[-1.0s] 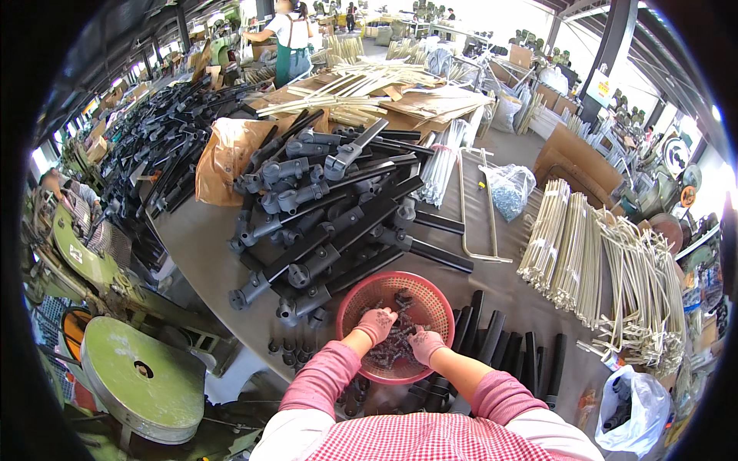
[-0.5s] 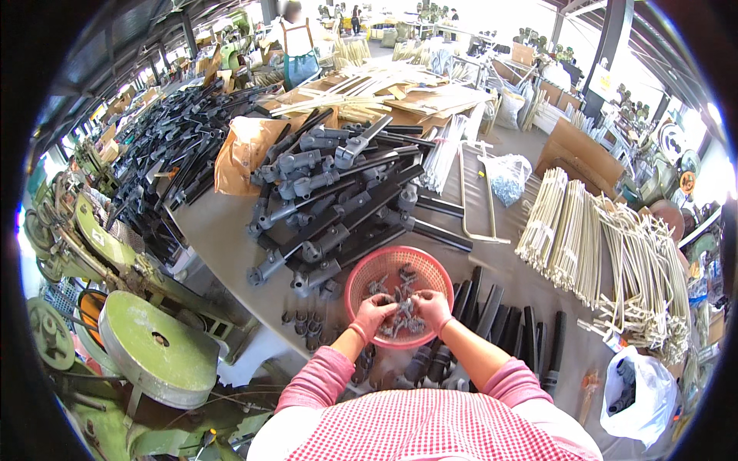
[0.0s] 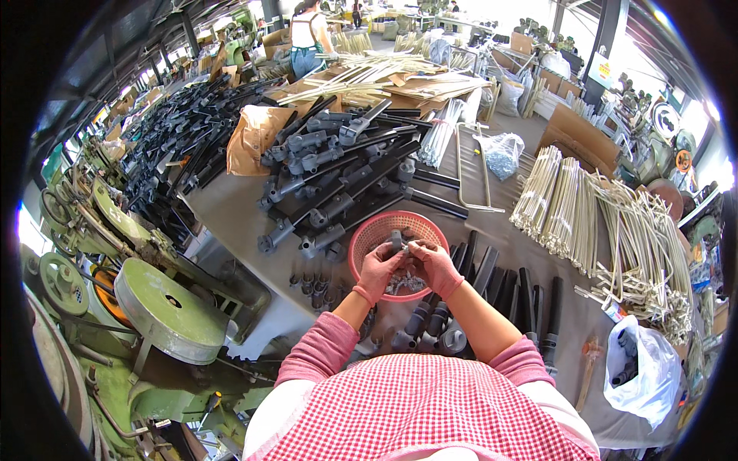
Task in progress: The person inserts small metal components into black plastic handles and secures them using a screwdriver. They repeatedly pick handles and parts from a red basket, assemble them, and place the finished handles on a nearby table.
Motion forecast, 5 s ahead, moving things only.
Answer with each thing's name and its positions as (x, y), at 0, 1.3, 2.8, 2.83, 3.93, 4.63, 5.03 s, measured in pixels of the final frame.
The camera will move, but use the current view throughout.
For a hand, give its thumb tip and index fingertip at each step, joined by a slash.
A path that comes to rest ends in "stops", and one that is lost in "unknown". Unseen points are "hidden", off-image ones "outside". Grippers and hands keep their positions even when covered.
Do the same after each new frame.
black plastic handle: (395, 242) (402, 260) (394, 314) (395, 321) hidden hidden hidden
small metal component: (409, 245) (422, 267) hidden hidden hidden hidden hidden
left hand: (400, 253)/(401, 248) (412, 267)/(412, 267) (388, 313)/(390, 302) (382, 318)/(384, 309) (406, 259)/(401, 255) (411, 258)/(413, 254) (407, 254)/(409, 249)
right hand: (415, 243)/(410, 244) (435, 258)/(425, 264) (396, 327)/(398, 315) (396, 330)/(400, 319) (416, 261)/(415, 258) (413, 251)/(413, 254) (409, 247)/(410, 249)

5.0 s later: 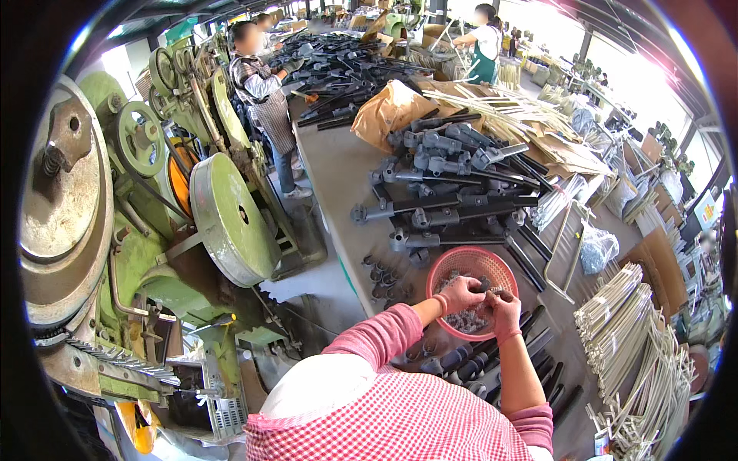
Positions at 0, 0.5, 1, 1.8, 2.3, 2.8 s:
left hand: (483, 297)/(486, 292) (481, 286)/(482, 282) (480, 285)/(481, 286) (480, 283)/(477, 282) (491, 286)/(494, 287) (492, 280)/(495, 283)
right hand: (489, 291)/(488, 293) (494, 287)/(494, 290) (496, 288)/(489, 290) (507, 284)/(503, 287) (499, 289)/(491, 293) (501, 289)/(496, 290)

